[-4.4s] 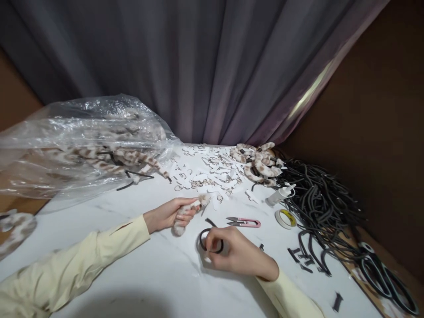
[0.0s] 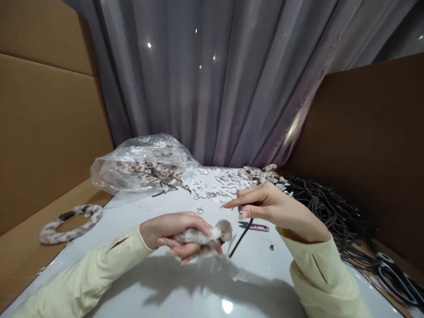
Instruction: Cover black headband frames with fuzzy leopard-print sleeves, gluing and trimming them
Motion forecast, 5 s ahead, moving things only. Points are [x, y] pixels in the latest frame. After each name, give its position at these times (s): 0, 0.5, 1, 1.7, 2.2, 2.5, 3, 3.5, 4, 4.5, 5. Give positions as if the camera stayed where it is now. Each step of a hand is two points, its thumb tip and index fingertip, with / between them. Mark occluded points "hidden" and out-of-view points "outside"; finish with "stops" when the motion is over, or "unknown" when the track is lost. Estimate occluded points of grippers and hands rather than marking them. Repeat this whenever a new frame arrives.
fuzzy leopard-print ring: [204, 238] [197, 235] [196, 234] [194, 232] [195, 232] [196, 231] [206, 221] [196, 231] [201, 216] [200, 213] [208, 222]
black fabric strip: [244, 232] [240, 234] [223, 213] [209, 215] [206, 219] [208, 218] [220, 236] [224, 233] [227, 225] [213, 219] [217, 231]
left hand: [207, 231]/[221, 258] [201, 231]/[221, 233] [210, 213]/[217, 235] [209, 209]/[215, 229] [212, 202]/[207, 241] [219, 226]/[214, 232] [216, 226]/[209, 240] [215, 218]/[212, 231] [211, 216]/[205, 221] [202, 222]/[205, 232] [202, 225]/[213, 227]
right hand: [235, 215]/[222, 209] [229, 218]/[225, 226] [222, 212]/[219, 218] [215, 208]/[214, 220] [215, 211]/[212, 224] [218, 212]/[213, 227] [221, 217]/[210, 212] [219, 215]/[204, 212] [226, 212]/[209, 212] [223, 211]/[220, 218] [216, 211]/[212, 216]

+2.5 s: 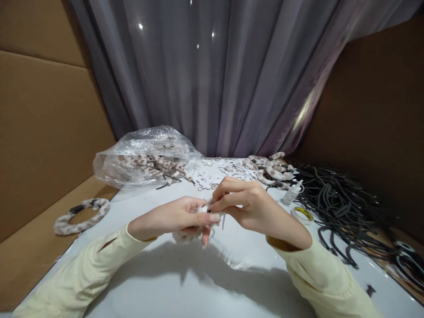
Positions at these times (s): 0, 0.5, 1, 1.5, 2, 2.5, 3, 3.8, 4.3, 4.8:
fuzzy leopard-print ring: [197, 223] [208, 213] [198, 223] [202, 207] [201, 204] [210, 213] [217, 223] [198, 215] [198, 209] [200, 189]
black fabric strip: [209, 209] [222, 227] [227, 224] [230, 216] [215, 210] [219, 222] [218, 237] [208, 236] [199, 227] [206, 192]
left hand: [221, 217]/[217, 223] [218, 217]/[211, 231] [217, 210]/[215, 222] [213, 208]/[207, 212] [204, 213]/[207, 223] [204, 216]/[215, 218] [205, 224]/[210, 235] [205, 196]/[199, 197] [207, 190]/[199, 196] [196, 192]/[196, 184]
right hand: [220, 203]/[214, 219] [224, 208]/[211, 203] [221, 206]/[205, 203] [228, 203]/[212, 203] [224, 202]/[222, 209] [218, 202]/[214, 207] [215, 205]/[209, 214] [209, 205]/[218, 219] [209, 199]/[215, 216] [208, 195]/[210, 206]

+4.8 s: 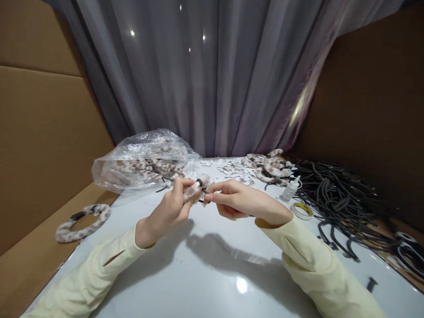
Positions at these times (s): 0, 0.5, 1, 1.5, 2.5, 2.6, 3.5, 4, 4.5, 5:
fuzzy leopard-print ring: [197, 190] [204, 191] [202, 213] [206, 215] [195, 198] [195, 194] [207, 196] [206, 221] [205, 217] [208, 220]
black fabric strip: [202, 193] [208, 199] [216, 213] [222, 222] [201, 210] [198, 216] [212, 200] [219, 215] [221, 221] [224, 219]
left hand: [193, 193]/[193, 185] [197, 201]/[206, 194] [196, 213]/[209, 209] [194, 215]/[212, 206] [201, 183]/[196, 191] [200, 186]/[195, 187] [197, 206]/[208, 198] [197, 216]/[211, 212] [201, 214]/[211, 202] [205, 221]/[220, 208]
right hand: [204, 195]/[207, 206] [216, 205]/[227, 215] [233, 196]/[220, 202] [217, 200]/[212, 208] [199, 196]/[198, 208] [201, 195]/[202, 208] [242, 216]/[222, 213] [236, 201]/[225, 211] [237, 206]/[224, 211] [230, 204]/[227, 210]

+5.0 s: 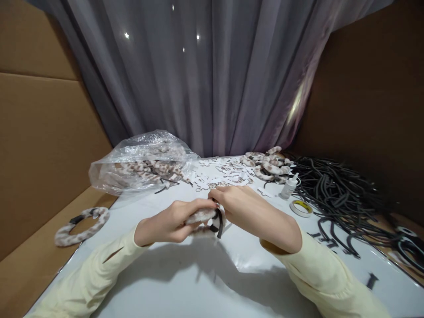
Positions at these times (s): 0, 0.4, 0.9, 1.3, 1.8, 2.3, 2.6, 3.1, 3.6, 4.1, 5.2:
fuzzy leopard-print ring: [204, 220] [206, 219] [195, 204] [194, 198] [199, 194] [201, 196] [201, 212] [204, 216] [199, 201] [193, 200] [203, 214]
black fabric strip: [221, 219] [215, 208] [203, 207] [207, 215] [204, 189] [207, 198] [209, 200] [213, 205] [203, 192] [202, 194] [210, 202]
left hand: [201, 221]/[216, 208] [210, 210]/[213, 204] [198, 184]/[195, 194] [199, 182]/[194, 192] [193, 200]/[201, 190] [198, 201]/[205, 193] [203, 202]/[205, 196] [206, 206]/[204, 198] [202, 186]/[200, 191] [199, 185]/[195, 194] [203, 203]/[207, 198]
right hand: [227, 204]/[223, 210] [223, 191]/[208, 182] [207, 200]/[209, 214] [200, 197]/[197, 206] [204, 199]/[210, 210] [227, 198]/[217, 204] [223, 191]/[216, 198] [222, 201]/[206, 211] [222, 184]/[214, 185] [197, 192]/[195, 206] [225, 200]/[224, 208]

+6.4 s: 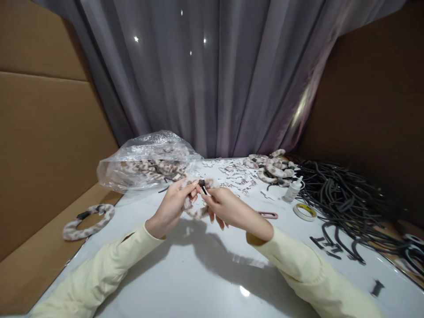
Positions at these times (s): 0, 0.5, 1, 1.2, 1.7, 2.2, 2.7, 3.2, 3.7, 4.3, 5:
fuzzy leopard-print ring: [198, 198] [197, 193] [196, 188] [200, 195] [205, 203] [198, 196] [201, 199] [200, 199] [202, 206] [203, 211] [209, 213]
black fabric strip: [203, 186] [205, 186] [203, 193] [205, 191] [210, 197] [207, 190] [207, 192] [209, 192] [209, 199] [211, 200] [216, 208]
left hand: [201, 182]/[198, 193] [201, 186]/[198, 186] [197, 190]/[199, 179] [196, 195]/[204, 183] [205, 198]/[207, 187] [204, 195]/[201, 192] [202, 192]/[198, 202] [202, 196]/[198, 206] [204, 201]/[200, 210] [204, 201]/[201, 213] [209, 217]/[207, 217]
right hand: [202, 197]/[207, 210] [202, 194]/[204, 209] [202, 198]/[209, 211] [218, 202]/[217, 209] [210, 193]/[211, 202] [221, 201]/[213, 210] [224, 199]/[213, 206] [224, 197]/[213, 207] [214, 192]/[212, 199] [210, 191]/[214, 197] [209, 201]/[216, 201]

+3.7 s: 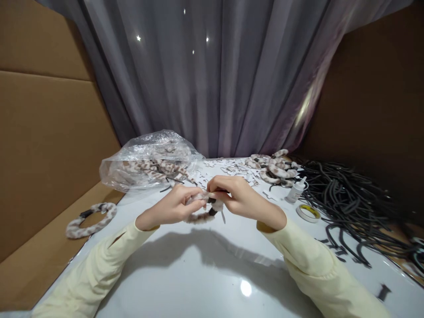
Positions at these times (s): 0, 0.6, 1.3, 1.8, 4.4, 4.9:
fuzzy leopard-print ring: [203, 207] [205, 211] [211, 214] [216, 211] [193, 215] [193, 215]
black fabric strip: [211, 200] [213, 201] [218, 209] [218, 198] [202, 223] [202, 221]
left hand: [206, 201]/[202, 210] [206, 202]/[203, 214] [211, 218]/[209, 217] [207, 213]/[206, 219] [187, 225]/[194, 220] [188, 225]/[195, 220]
right hand: [216, 192]/[214, 200] [212, 192]/[216, 198] [211, 202]/[218, 201] [213, 196]/[212, 183] unknown

